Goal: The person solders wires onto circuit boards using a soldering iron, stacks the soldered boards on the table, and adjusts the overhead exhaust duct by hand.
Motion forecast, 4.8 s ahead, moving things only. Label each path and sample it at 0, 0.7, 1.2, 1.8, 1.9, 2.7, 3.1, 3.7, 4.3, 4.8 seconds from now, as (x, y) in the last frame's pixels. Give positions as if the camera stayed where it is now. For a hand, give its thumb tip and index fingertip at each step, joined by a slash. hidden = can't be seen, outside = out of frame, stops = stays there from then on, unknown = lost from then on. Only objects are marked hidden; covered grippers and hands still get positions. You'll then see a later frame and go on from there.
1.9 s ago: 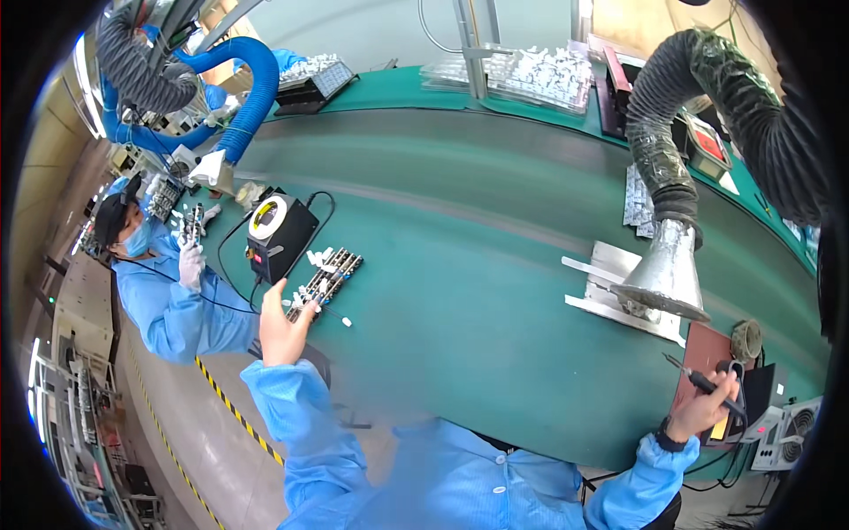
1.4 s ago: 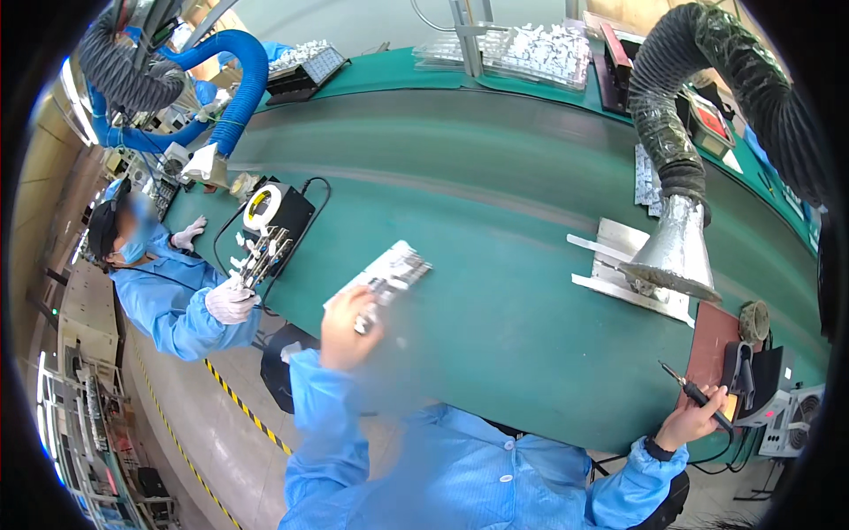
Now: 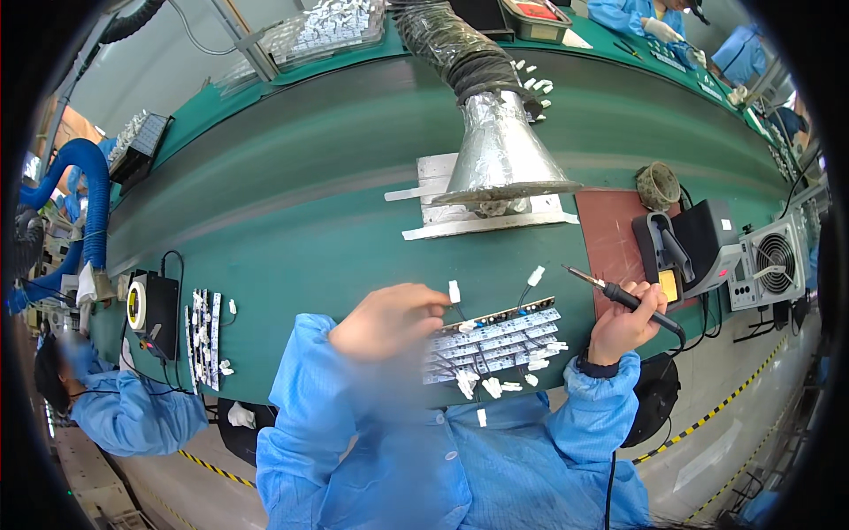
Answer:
black soldering iron: (629, 299) (660, 284) (554, 302) (529, 311) (557, 301) (515, 308) (507, 307) (530, 303) (548, 277) (544, 276)
white circuit board strip with wires: (496, 317) (487, 294) (484, 281) (477, 281) (472, 286) (470, 271) stops
left hand: (435, 326)/(445, 310) (438, 305)/(445, 283) (450, 304)/(450, 278) (446, 304)/(447, 278) (443, 304)/(443, 280) (443, 300)/(440, 272) stops
right hand: (656, 285)/(642, 303) (697, 268)/(675, 290) (572, 292)/(570, 298) (543, 307)/(546, 310) (592, 292)/(580, 301) (522, 300)/(529, 303) (510, 297)/(519, 301) (541, 289)/(542, 296) (558, 255)/(562, 271) (552, 255)/(558, 270)

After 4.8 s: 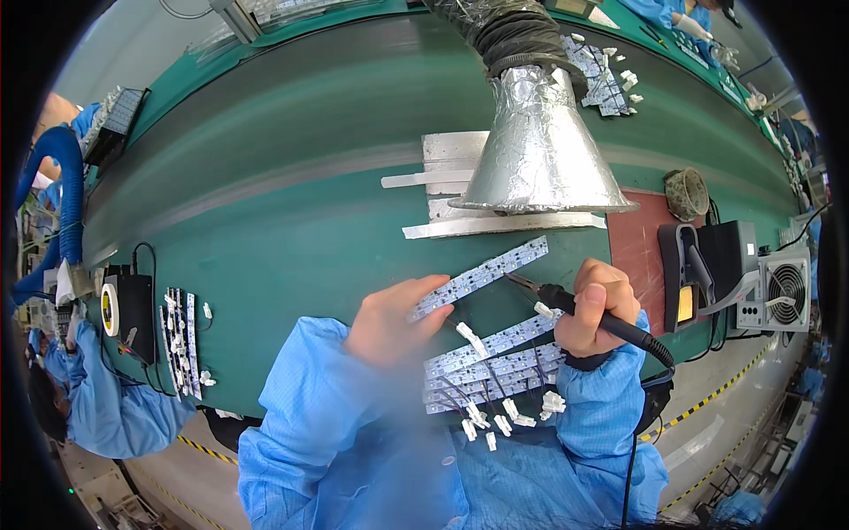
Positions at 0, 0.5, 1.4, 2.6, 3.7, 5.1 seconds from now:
black soldering iron: (576, 305) (623, 275) (609, 274) (638, 262) (559, 345) (583, 333)
white circuit board strip with wires: (479, 277) (474, 275) (470, 276) (348, 224) stops
white circuit board strip with wires: (494, 343) (494, 343) (494, 343) (494, 343) (496, 278) (496, 279)
left hand: (444, 310)/(442, 277) (435, 309)/(433, 277) (432, 308)/(430, 277) (438, 358)/(443, 327) (461, 314)/(464, 277) (462, 315)/(464, 280)
right hand: (589, 283)/(591, 297) (646, 246)/(635, 275) (624, 243)/(620, 275) (660, 232)/(646, 263) (571, 335)/(574, 334) (604, 317)/(597, 321)

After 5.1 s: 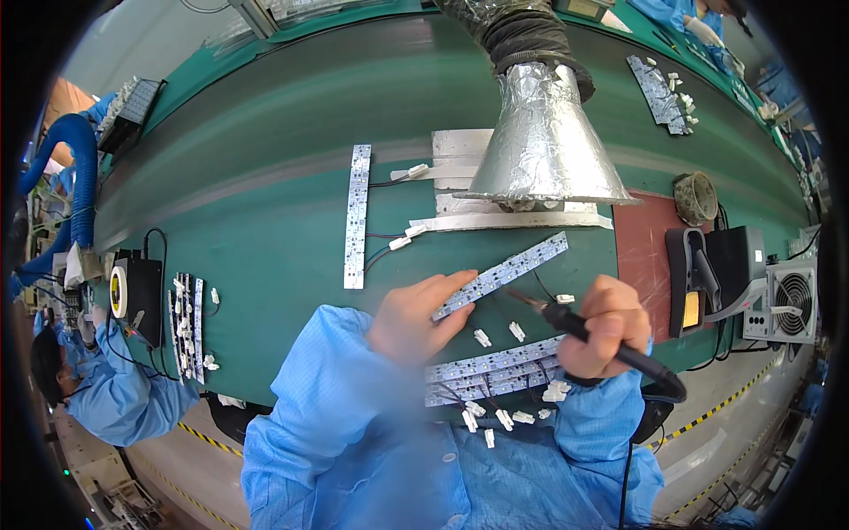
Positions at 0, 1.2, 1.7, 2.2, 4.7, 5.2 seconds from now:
black soldering iron: (584, 330) (602, 303) (604, 303) (606, 305) (602, 296) (633, 278)
right hand: (605, 314)/(599, 319) (634, 280)/(622, 302) (638, 281)/(626, 302) (638, 281)/(631, 300) (624, 268)/(617, 293) (662, 252)/(651, 279)

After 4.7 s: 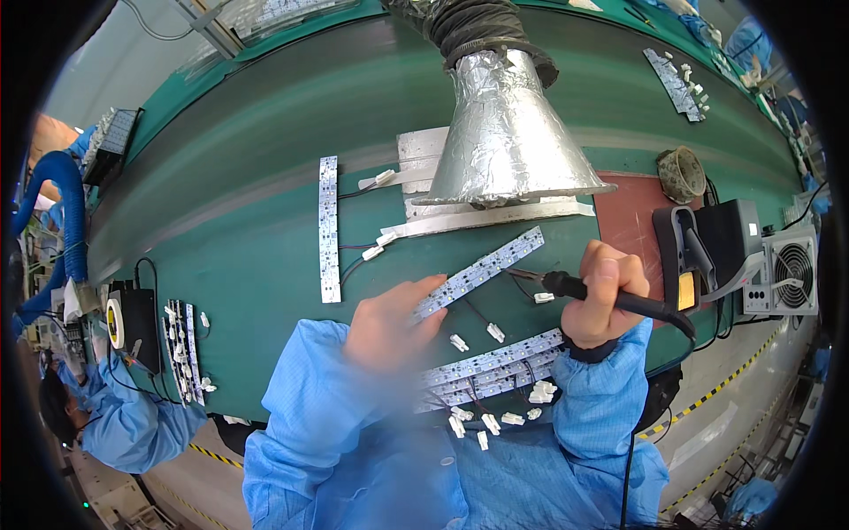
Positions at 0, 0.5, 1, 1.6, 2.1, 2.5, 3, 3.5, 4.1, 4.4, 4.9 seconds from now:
black soldering iron: (584, 290) (617, 266) (613, 263) (614, 263) (614, 264) (614, 264) (610, 260) (605, 255) (604, 254) (619, 256) (626, 247)
left hand: (439, 313)/(439, 277) (426, 312)/(428, 274) stops
right hand: (605, 259)/(601, 285) (647, 237)/(638, 266) (641, 232)/(631, 262) (644, 229)/(633, 261) (646, 229)/(634, 261) (647, 230)/(636, 261) (637, 228)/(627, 260) (628, 222)/(619, 255) (625, 221)/(618, 254) (644, 224)/(632, 256) (657, 217)/(644, 248)

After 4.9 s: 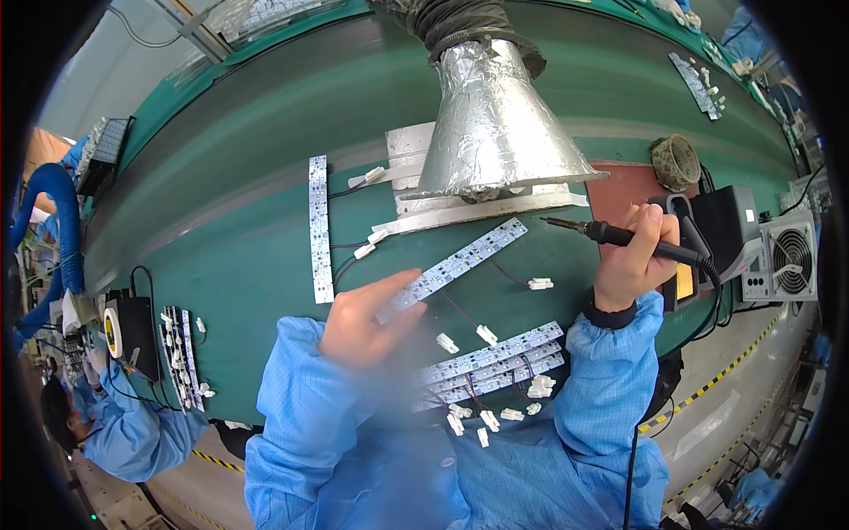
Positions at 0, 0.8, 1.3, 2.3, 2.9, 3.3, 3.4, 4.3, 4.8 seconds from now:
black soldering iron: (621, 237) (627, 235) (571, 300) (557, 291) (560, 293) (629, 247) (638, 246) (625, 242) (659, 257)
white circuit board strip with wires: (456, 266) (453, 269) (460, 270) (459, 269) (452, 269) (448, 270) (431, 274) (290, 231) (290, 231)
white circuit board strip with wires: (490, 354) (490, 354) (490, 354) (490, 354) (490, 354) (490, 354) (490, 354) (493, 349) (482, 273)
right hand: (651, 205)/(639, 237) (658, 203)/(645, 236) (601, 277)/(591, 293) (580, 267)/(577, 284) (587, 267)/(582, 286) (667, 220)/(651, 251) (674, 217)/(661, 248) (657, 206)/(646, 242) (697, 233)/(679, 259)

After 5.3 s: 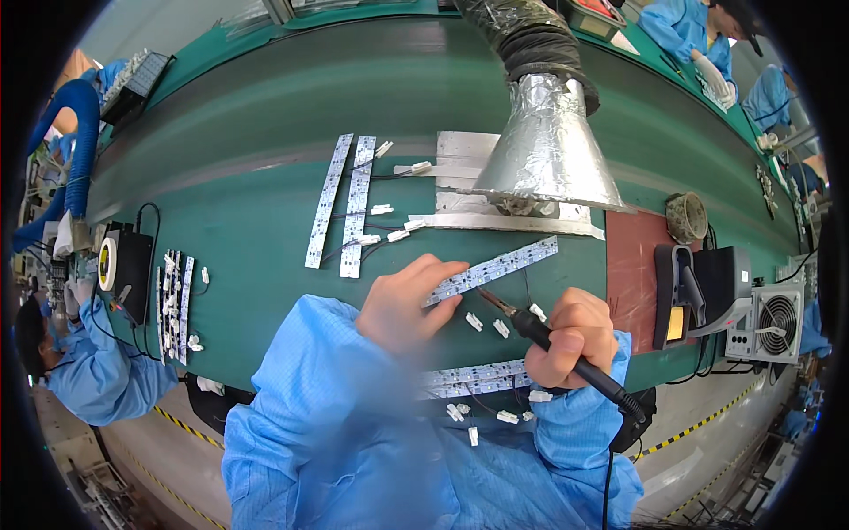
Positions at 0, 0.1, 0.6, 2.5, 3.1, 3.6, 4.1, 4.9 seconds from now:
black soldering iron: (549, 339) (544, 338) (539, 335) (580, 301) (617, 282) (611, 278) (610, 277) (627, 259)
white circuit board strip with wires: (492, 270) (492, 270) (491, 271) (488, 272) (487, 269) (488, 269) (487, 268) (467, 281)
left hand: (452, 299)/(462, 265) (453, 300)/(463, 266) (453, 301)/(461, 268) (448, 302)/(456, 268) (442, 301)/(452, 266) (442, 302)/(453, 266) (439, 300)/(448, 268) (417, 306)/(424, 274)
right hand: (567, 327)/(566, 331) (556, 325)/(560, 330) (548, 323)/(556, 326) (603, 277)/(596, 301) (642, 256)/(627, 280) (634, 252)/(622, 278) (632, 250)/(620, 276) (651, 245)/(630, 267)

